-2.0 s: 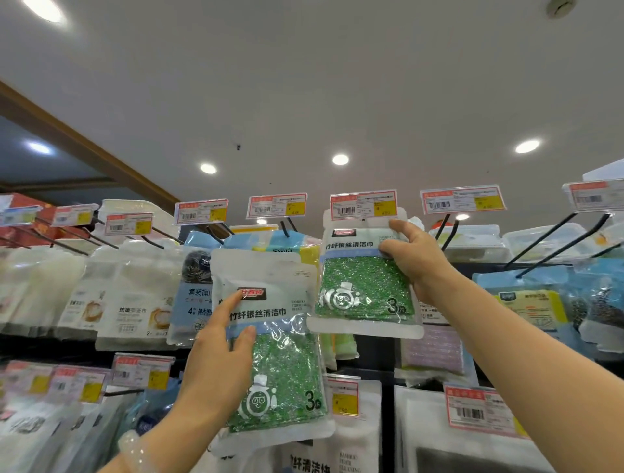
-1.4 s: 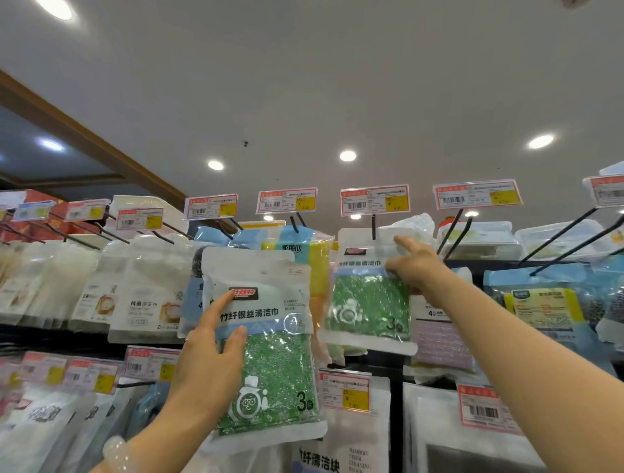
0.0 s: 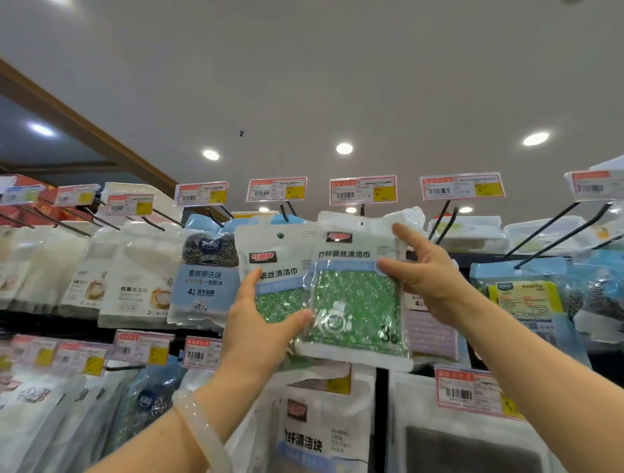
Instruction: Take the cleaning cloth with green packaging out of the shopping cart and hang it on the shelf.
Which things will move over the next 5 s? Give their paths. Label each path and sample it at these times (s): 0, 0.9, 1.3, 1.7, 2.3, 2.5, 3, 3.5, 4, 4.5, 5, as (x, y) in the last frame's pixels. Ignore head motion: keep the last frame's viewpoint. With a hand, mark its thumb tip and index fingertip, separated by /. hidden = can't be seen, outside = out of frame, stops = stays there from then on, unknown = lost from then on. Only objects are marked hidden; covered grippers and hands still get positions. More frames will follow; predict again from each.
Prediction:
green cleaning cloth pack: (356, 293) (356, 267) (365, 271) (352, 280) hidden hidden hidden hidden hidden hidden hidden
green cleaning cloth pack: (280, 295) (260, 299) (261, 293) (270, 298) (360, 297) (367, 280) (362, 269) (364, 281) (365, 278) hidden hidden
left hand: (312, 309)/(265, 259) (280, 315)/(235, 257) (280, 308)/(237, 250) (286, 313)/(245, 255) (365, 315)/(336, 251) (373, 295)/(340, 233) (365, 277)/(334, 222) (364, 298)/(335, 243) (340, 317)/(325, 278) outside unknown
right hand: (377, 268)/(388, 225) (373, 246)/(383, 210) (374, 249)/(386, 215) (366, 274)/(382, 270) (373, 263)/(373, 225) (371, 258)/(381, 212) (365, 242)/(381, 203) (363, 263)/(383, 220) (333, 307)/(330, 283) outside unknown

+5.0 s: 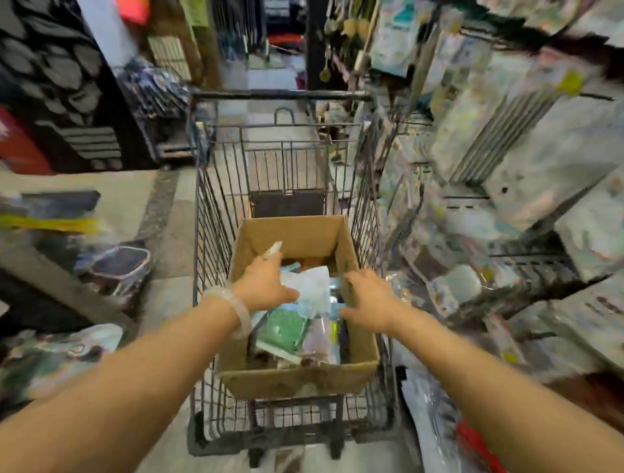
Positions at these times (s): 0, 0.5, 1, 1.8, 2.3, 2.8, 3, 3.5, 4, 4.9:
green cleaning cloth pack: (294, 312) (298, 304) (310, 305) hidden hidden hidden hidden hidden hidden hidden
left hand: (300, 293)/(283, 250) (295, 329)/(274, 316) (310, 325)/(295, 311) unknown
right hand: (334, 312)/(343, 277) (298, 322)/(311, 312) (320, 306)/(318, 304) unknown

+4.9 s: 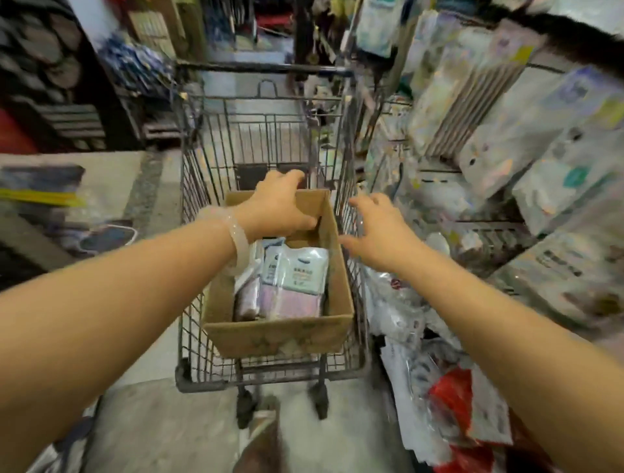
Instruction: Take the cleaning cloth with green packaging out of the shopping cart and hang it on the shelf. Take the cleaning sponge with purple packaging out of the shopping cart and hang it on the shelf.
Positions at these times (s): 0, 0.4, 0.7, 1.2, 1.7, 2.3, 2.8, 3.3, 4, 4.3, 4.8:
dark green sponge pack: (248, 273) (248, 273) (259, 263) (301, 296) (309, 316) (306, 285) (326, 235) (526, 262) hidden hidden hidden
left hand: (319, 223)/(302, 174) (255, 257)/(244, 245) (253, 267)/(245, 253) (275, 245)/(260, 243) (287, 286)/(279, 275) (289, 253)/(279, 245) (307, 210)/(290, 194) outside/(535, 212) unknown
right hand: (336, 236)/(347, 204) (283, 259)/(296, 248) (244, 247)/(265, 244) (295, 279)/(294, 270) (291, 275)/(315, 276) (289, 245)/(305, 249) (315, 213)/(335, 201) outside unknown

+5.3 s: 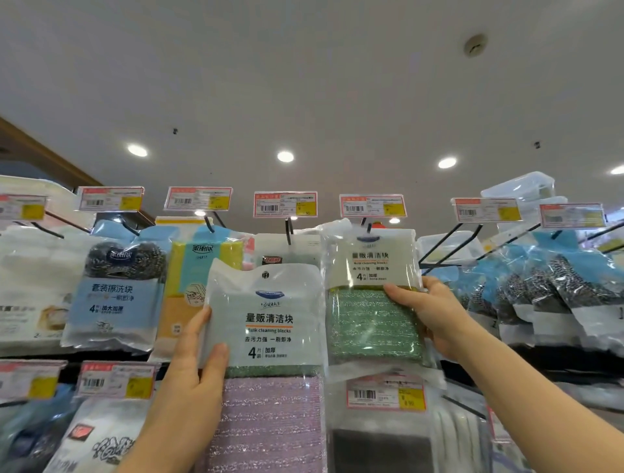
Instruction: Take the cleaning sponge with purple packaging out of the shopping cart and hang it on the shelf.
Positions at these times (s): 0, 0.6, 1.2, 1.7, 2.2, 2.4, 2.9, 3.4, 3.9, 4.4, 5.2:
dark green sponge pack: (375, 302) (366, 315) hidden hidden hidden hidden hidden hidden hidden hidden hidden
purple sponge pack with pale blue label: (267, 371) (269, 356) (364, 343) (375, 299) (375, 304) (370, 305) (362, 314) (362, 338) stops
left hand: (230, 340)/(219, 298) (233, 335)/(222, 292) (321, 305)/(305, 270) (364, 290)/(332, 233) (362, 289)/(335, 241) (353, 290)/(333, 251) (344, 344)/(341, 334) (184, 459)/(184, 383) unknown
right hand: (380, 290)/(393, 282) (368, 306)/(377, 312) (379, 307)/(402, 267) (389, 265)/(397, 226) (384, 265)/(391, 236) (375, 272)/(383, 248) (365, 345)/(369, 322) (209, 435)/(216, 375) unknown

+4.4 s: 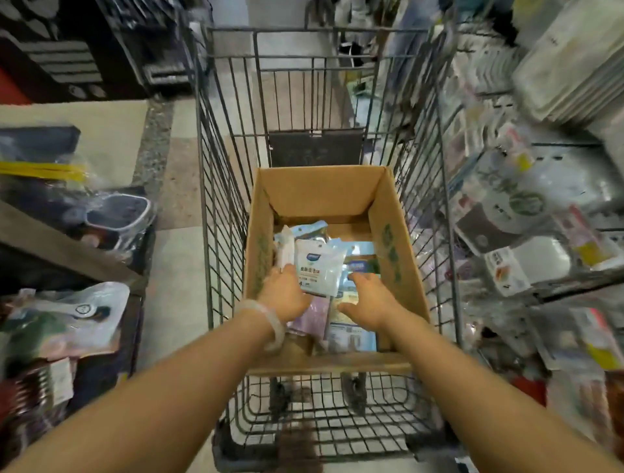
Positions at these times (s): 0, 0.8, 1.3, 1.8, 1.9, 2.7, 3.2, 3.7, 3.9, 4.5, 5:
purple sponge pack with beige label: (285, 254) (304, 306) (318, 313) (338, 304) (340, 296) (567, 212) hidden hidden hidden hidden hidden
purple sponge pack with pale blue label: (316, 285) (337, 271) (351, 271) (371, 254) (374, 244) hidden hidden hidden hidden hidden hidden
left hand: (310, 294)/(298, 272) (329, 306)/(315, 284) (324, 288)/(299, 295) (340, 296)/(322, 282) (343, 285)/(332, 270) outside/(580, 162) unknown
right hand: (338, 301)/(347, 274) (310, 281)/(338, 266) (328, 285)/(358, 267) (332, 282)/(357, 263) (336, 275)/(362, 255) outside unknown

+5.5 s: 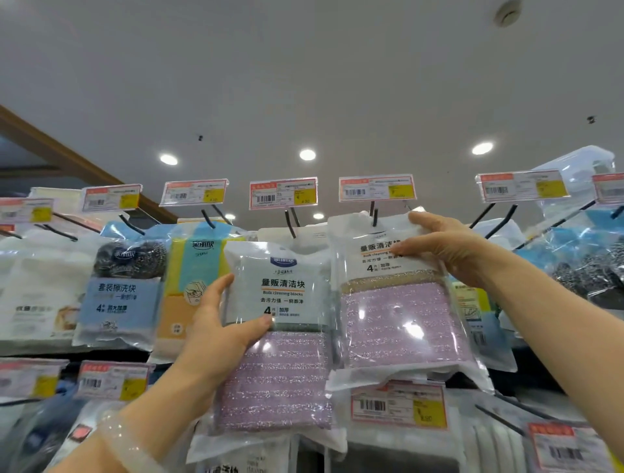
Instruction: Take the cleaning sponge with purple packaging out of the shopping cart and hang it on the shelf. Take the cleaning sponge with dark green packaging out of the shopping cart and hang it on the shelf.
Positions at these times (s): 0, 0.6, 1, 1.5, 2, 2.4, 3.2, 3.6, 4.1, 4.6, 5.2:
purple sponge pack with beige label: (398, 300) (376, 315) (414, 341) hidden hidden hidden hidden hidden hidden hidden hidden
purple sponge pack with pale blue label: (275, 346) (268, 338) (341, 339) (394, 294) (392, 291) (389, 292) (377, 311) (377, 314) (378, 314) hidden hidden
left hand: (271, 321)/(240, 271) (257, 312)/(224, 264) (330, 313)/(299, 265) (384, 273)/(356, 211) (380, 274)/(352, 214) (379, 274)/(351, 217) (368, 286)/(346, 252) (378, 346)/(346, 271) (359, 363)/(347, 308) outside unknown
right hand: (393, 254)/(402, 219) (357, 340)/(355, 295) (392, 252)/(390, 267) (412, 244)/(410, 199) (405, 244)/(408, 198) (406, 244)/(406, 206) (380, 292)/(386, 252) (386, 342)/(394, 269) (362, 342)/(367, 280) outside unknown

